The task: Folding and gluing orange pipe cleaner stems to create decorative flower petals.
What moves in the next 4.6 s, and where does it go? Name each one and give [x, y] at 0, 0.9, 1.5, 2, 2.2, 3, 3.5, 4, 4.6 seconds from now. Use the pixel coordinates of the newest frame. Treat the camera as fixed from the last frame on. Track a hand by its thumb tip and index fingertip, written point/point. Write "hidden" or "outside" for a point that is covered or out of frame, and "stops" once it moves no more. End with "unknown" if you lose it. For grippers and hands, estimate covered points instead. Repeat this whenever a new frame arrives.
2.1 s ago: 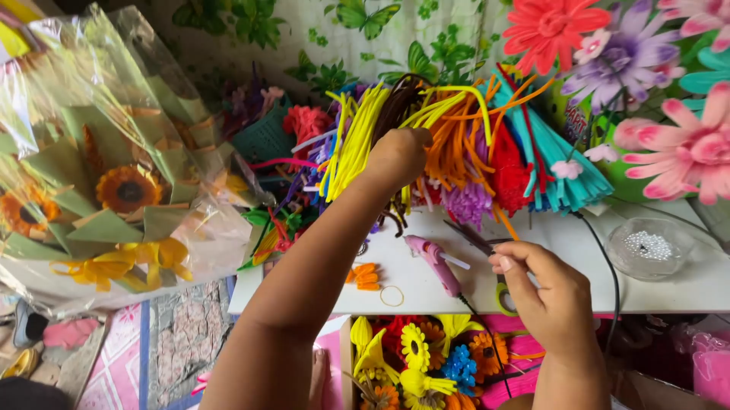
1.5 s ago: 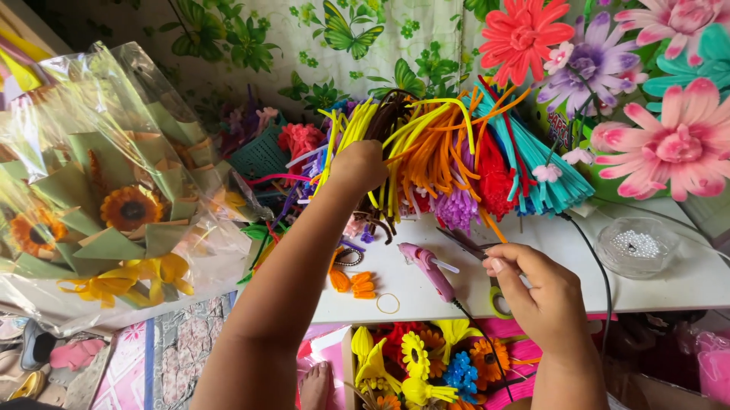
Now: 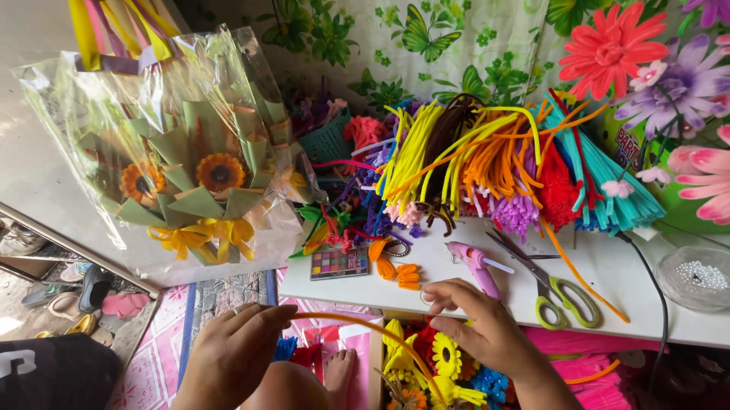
orange pipe cleaner: [374, 327] [418, 249] [414, 225] [409, 243] [401, 244] [396, 252] [405, 284] [406, 291] [422, 287]
left hand: [279, 329]/[293, 310] [311, 267]/[313, 251] [433, 286]/[432, 284] [432, 296]/[433, 290] [437, 298]/[434, 297] [435, 305]/[436, 302] [398, 285]/[398, 273] [363, 270]/[365, 263] [371, 281]/[374, 273]
right hand: [433, 323]/[425, 292] [538, 284]/[521, 257] [458, 284]/[455, 281] [448, 304]/[446, 306] [445, 308]/[440, 305] [449, 317]/[444, 324] [459, 328]/[450, 329] [466, 326]/[458, 329] [482, 306]/[474, 304]

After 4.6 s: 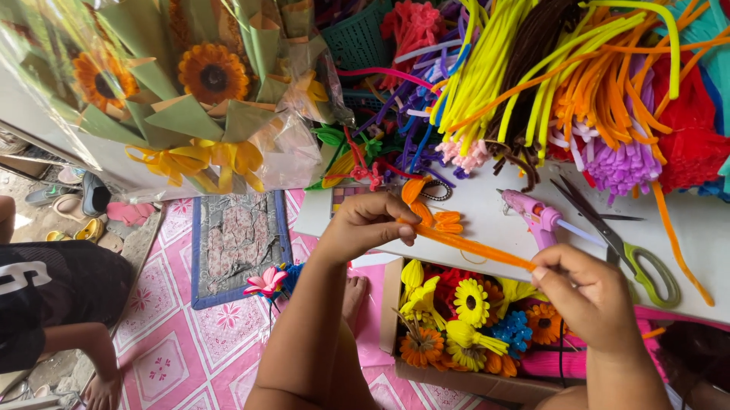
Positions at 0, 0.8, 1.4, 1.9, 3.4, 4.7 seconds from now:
pink hot glue gun: [536, 215] [531, 228] [567, 258] [568, 260] [529, 224] [529, 224]
orange pipe cleaner: [470, 246] [487, 261] [469, 244] [470, 246] [474, 259] [453, 298]
left hand: [407, 232]/[411, 222] [476, 269]/[481, 284] [456, 255]/[465, 268] [456, 258]/[466, 272] [464, 267]/[465, 282] [472, 287]/[473, 289]
right hand: [541, 277]/[530, 273] [540, 256]/[557, 246] [569, 274]/[557, 255] [567, 278]/[557, 259] [557, 288]/[560, 289] [494, 285]/[485, 256]

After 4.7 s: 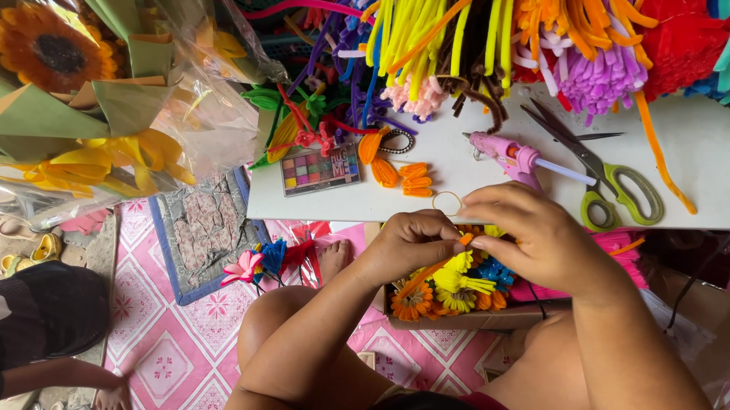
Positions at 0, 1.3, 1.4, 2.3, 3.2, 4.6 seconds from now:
pink hot glue gun: [512, 158] [521, 211] [520, 211] [526, 147] [513, 150] [513, 150]
orange pipe cleaner: [436, 265] [413, 243] [412, 244] [415, 230] [450, 245] [456, 260]
left hand: [457, 248]/[458, 249] [426, 202]/[431, 205] [426, 202]/[431, 204] [406, 180]/[418, 179] [440, 207]/[443, 208] [459, 250]/[463, 250]
right hand: [480, 244]/[465, 215] [503, 232]/[515, 224] [504, 231]/[516, 225] [527, 200]/[551, 171] [473, 246]/[472, 239] [494, 245]/[485, 216]

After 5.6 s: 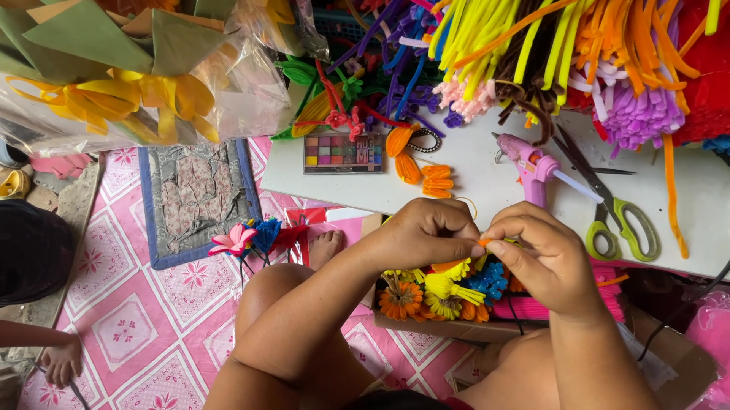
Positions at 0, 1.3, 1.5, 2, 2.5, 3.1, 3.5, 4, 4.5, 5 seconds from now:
pink hot glue gun: [530, 164] [530, 164] [530, 164] [530, 164] [530, 164] [530, 164] [533, 168] [575, 220] [562, 240] [567, 219]
orange pipe cleaner: [468, 253] [453, 204] [459, 212] [461, 218] [463, 207] [457, 201] [446, 191] [434, 178] stops
left hand: [477, 254]/[476, 252] [469, 221]/[469, 207] [457, 211]/[457, 199] [449, 203]/[451, 197] [463, 219]/[465, 214] [462, 223]/[465, 217] [452, 214]/[457, 206] [438, 199]/[443, 191] [439, 201]/[446, 190] [437, 199]/[440, 193]
right hand: [492, 240]/[487, 243] [481, 228]/[478, 231] [484, 233]/[482, 236] [483, 235]/[480, 238] [485, 240]/[486, 245] [484, 249]/[487, 270] [545, 201]/[574, 181] [563, 245]/[544, 220] [544, 263]/[542, 237] [556, 234]/[540, 220]

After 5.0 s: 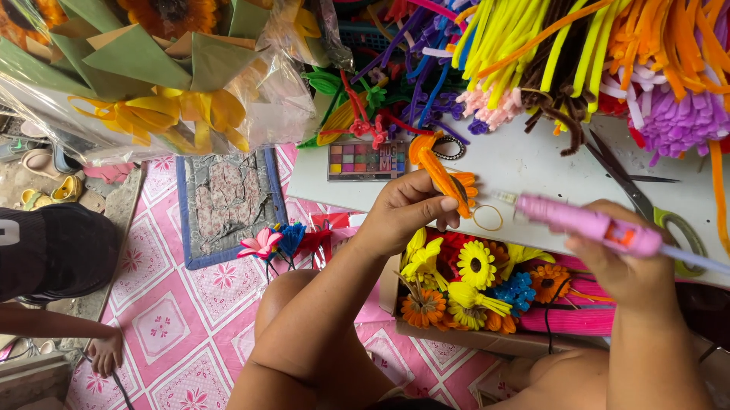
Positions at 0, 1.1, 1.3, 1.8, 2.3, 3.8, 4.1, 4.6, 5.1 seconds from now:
pink hot glue gun: [585, 225] [566, 173] stops
orange pipe cleaner: [445, 182] [499, 225] [494, 217] [487, 212] [487, 211] [507, 218] [512, 207] [524, 229] [536, 240]
left hand: [451, 204]/[455, 198] [476, 244]/[476, 236] [477, 232]/[474, 224] [481, 223]/[475, 226] [483, 221]/[475, 224] [499, 241]/[497, 242] [501, 232]/[501, 236] [506, 248]/[503, 254] [509, 262]/[508, 268]
right hand: [575, 242]/[559, 227] [524, 228]/[523, 216] [531, 228]/[528, 217] [502, 238]/[499, 238] [499, 237]/[500, 236] [500, 240]/[498, 248] [509, 237]/[505, 251] [538, 248]/[531, 229] [543, 256]/[538, 253]

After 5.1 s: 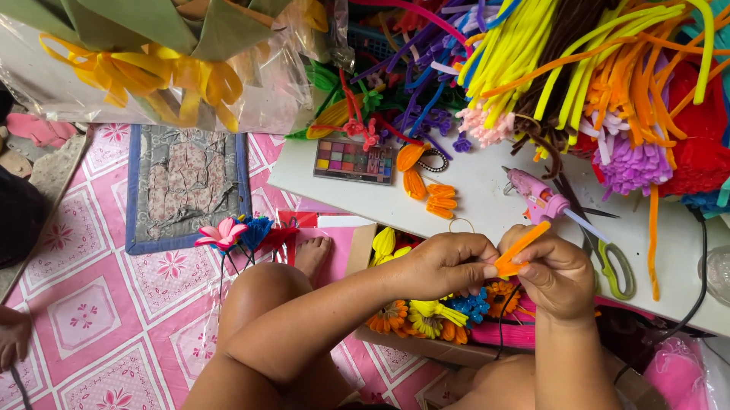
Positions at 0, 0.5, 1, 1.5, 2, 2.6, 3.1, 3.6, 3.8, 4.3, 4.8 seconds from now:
pink hot glue gun: [540, 198] [540, 198] [540, 198] [540, 198] [540, 198] [536, 199] [571, 279] [565, 278] [565, 278] [571, 238] [541, 202]
orange pipe cleaner: [516, 255] [513, 255] [513, 258] [514, 233] [495, 231] [477, 225] [452, 213] [454, 214] [454, 214] [453, 203] [460, 204]
left hand: [492, 272]/[488, 278] [490, 272]/[488, 279] [491, 275]/[487, 283] [483, 248]/[481, 246] [476, 254]/[473, 249] [465, 250]/[470, 241] [451, 240]/[453, 230] [453, 240]/[455, 231] [453, 240]/[456, 231] [448, 231]/[450, 225] [448, 222]/[449, 216]
right hand: [519, 270]/[514, 267] [516, 273]/[513, 268] [534, 265]/[509, 242] [509, 246]/[507, 240] [490, 244]/[492, 245] [517, 214]/[534, 217] [570, 308]/[539, 278] [563, 308]/[542, 283] [562, 309]/[541, 288] [561, 249]/[542, 232] [528, 220]/[536, 220]

